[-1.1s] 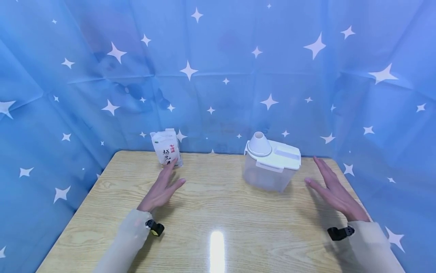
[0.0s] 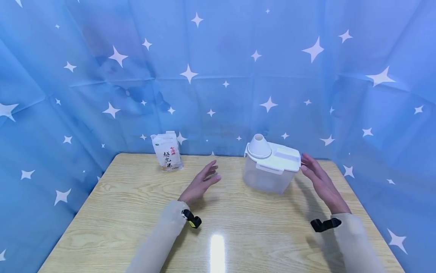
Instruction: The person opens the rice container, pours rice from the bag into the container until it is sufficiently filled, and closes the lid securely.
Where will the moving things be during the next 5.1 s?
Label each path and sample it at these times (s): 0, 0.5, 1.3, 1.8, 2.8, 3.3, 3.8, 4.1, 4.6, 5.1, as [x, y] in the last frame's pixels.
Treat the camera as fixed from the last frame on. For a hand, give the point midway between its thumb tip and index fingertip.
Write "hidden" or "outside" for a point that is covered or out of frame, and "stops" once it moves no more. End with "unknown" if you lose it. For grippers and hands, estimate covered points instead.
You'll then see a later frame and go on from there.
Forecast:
translucent plastic rice container with white lid: [271, 168] [271, 168] [271, 168] [271, 168] [261, 172] [253, 174] [245, 177] [242, 178] [237, 179] [237, 179]
left hand: [223, 169] [241, 168] [256, 165] [256, 164] [247, 169] [239, 174] [231, 177] [226, 179] [222, 182] [222, 182]
right hand: [309, 160] [306, 158] [302, 160] [303, 160] [292, 163] [284, 165] [276, 165] [273, 165] [268, 166] [268, 166]

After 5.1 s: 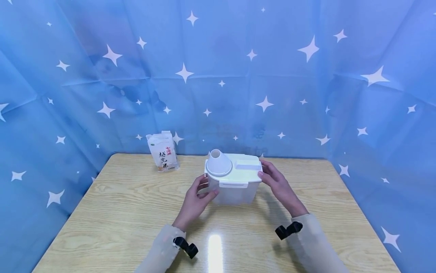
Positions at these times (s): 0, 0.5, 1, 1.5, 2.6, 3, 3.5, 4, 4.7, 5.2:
right hand: [264, 165] [261, 164] [249, 173] [239, 183] [237, 183] stops

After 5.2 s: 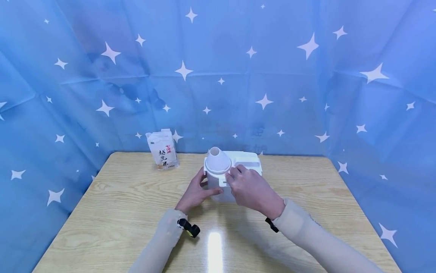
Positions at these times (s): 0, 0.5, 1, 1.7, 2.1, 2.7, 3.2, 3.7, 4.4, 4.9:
left hand: [222, 177] [223, 177] [222, 176] [220, 177] [221, 178] [220, 178] [219, 175] [218, 171] [216, 171] [217, 175]
right hand: [236, 179] [237, 183] [235, 181] [254, 157] [256, 162] [258, 167] [258, 174] [254, 180] [253, 173] [250, 162]

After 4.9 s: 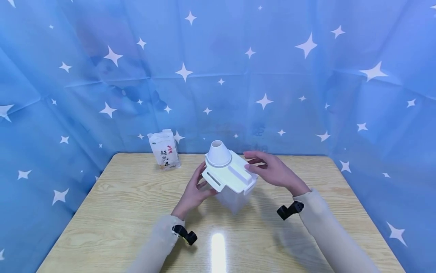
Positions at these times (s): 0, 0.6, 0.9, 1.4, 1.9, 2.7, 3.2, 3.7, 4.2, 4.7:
right hand: [250, 161] [247, 163] [248, 163] [247, 167] [247, 170] [242, 175] [234, 191] [236, 191] [238, 190] [236, 194]

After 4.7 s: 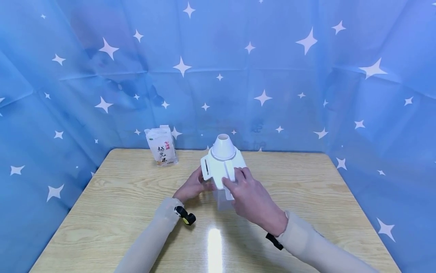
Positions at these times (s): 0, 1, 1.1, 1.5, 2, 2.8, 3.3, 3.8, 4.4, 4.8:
left hand: [221, 174] [221, 174] [221, 173] [218, 173] [223, 182] [226, 183] [222, 181] [219, 180] [222, 185] [228, 187]
right hand: [235, 191] [232, 191] [232, 187] [244, 158] [244, 148] [243, 153] [248, 156] [250, 161] [250, 153] [246, 152]

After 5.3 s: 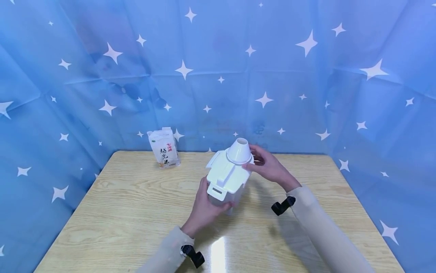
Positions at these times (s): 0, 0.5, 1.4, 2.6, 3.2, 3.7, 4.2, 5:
left hand: [230, 189] [227, 185] [221, 180] stops
right hand: [249, 155] [252, 157] [253, 163] [249, 164] [233, 182] stops

